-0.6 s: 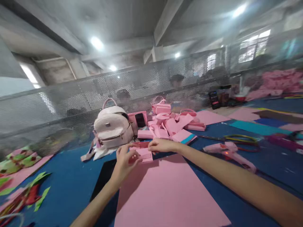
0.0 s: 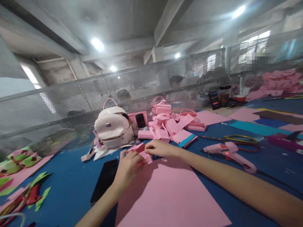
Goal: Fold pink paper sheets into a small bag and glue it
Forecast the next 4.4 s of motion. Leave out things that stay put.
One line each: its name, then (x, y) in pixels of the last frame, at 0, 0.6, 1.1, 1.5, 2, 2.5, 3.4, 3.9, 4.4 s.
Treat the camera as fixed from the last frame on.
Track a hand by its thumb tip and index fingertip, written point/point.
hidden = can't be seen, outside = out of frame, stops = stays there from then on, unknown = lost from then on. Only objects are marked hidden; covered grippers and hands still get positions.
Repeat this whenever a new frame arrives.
small pink paper bag: (141, 153) (135, 150) (135, 150) (136, 150) (139, 141) (136, 147) (142, 152) (143, 152) (145, 155)
left hand: (144, 161)/(143, 163) (138, 158)/(141, 159) (140, 157)/(140, 160) (136, 155)/(136, 158) (138, 153)/(121, 137) (139, 155)/(123, 136) (144, 164)/(132, 141) (145, 165)/(133, 140) (146, 166)/(137, 143)
right hand: (147, 152)/(150, 156) (144, 151)/(144, 156) (144, 152)/(144, 156) (144, 150)/(145, 155) (145, 144)/(145, 149) (143, 153)/(148, 154) (141, 154)/(146, 154) (141, 150)/(143, 151) (142, 146)/(143, 146)

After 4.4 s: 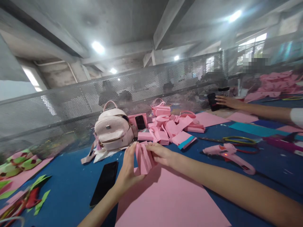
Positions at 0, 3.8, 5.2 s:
small pink paper bag: (144, 156) (142, 147) (143, 158)
left hand: (145, 168)/(136, 145) (145, 177)/(143, 164) (147, 169)/(136, 149)
right hand: (141, 148)/(143, 148) (141, 157)/(143, 155) (145, 165)/(146, 164)

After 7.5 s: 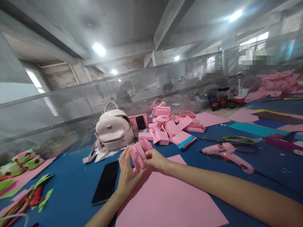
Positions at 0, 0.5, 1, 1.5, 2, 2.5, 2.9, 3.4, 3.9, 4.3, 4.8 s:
left hand: (143, 165)/(130, 148) (139, 162)/(125, 147) (143, 165)/(125, 148) (144, 167)/(133, 149) (143, 167)/(134, 156) (143, 167)/(136, 156) (145, 168)/(138, 158) (144, 168)/(137, 153) (144, 168)/(137, 152) (144, 168)/(138, 152) (143, 168)/(140, 154)
right hand: (144, 164)/(145, 164) (142, 153)/(142, 152) (144, 144)/(139, 141) (141, 152)/(139, 141) unknown

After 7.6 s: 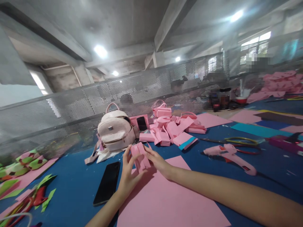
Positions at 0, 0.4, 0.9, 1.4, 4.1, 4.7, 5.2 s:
small pink paper bag: (141, 157) (141, 157) (139, 158) (140, 162) hidden (203, 118) (203, 118)
left hand: (144, 167)/(142, 156) (141, 163)/(128, 146) (136, 158)/(133, 151) (142, 165)/(140, 153) (140, 161)/(142, 157) (140, 165)/(138, 169) (137, 163)/(138, 164)
right hand: (144, 151)/(140, 144) (142, 153)/(140, 144) (144, 149)/(140, 148) (143, 152)/(138, 154) unknown

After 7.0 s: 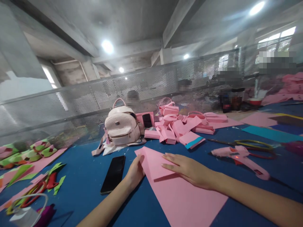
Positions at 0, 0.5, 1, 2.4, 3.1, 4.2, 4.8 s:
large pink paper sheet: (181, 188) (182, 194) (182, 194) (191, 197) stops
left hand: (143, 153)/(148, 153) (141, 151)/(147, 151) (141, 152)/(147, 151) (151, 180)/(164, 163) (159, 175)/(159, 160) (159, 175)/(160, 160) (159, 174)/(156, 160)
right hand: (179, 171)/(163, 166) (182, 182)/(165, 181) (179, 186)/(164, 173) (184, 184)/(164, 179) (180, 191)/(165, 191) (175, 193)/(165, 191) (177, 191)/(167, 192)

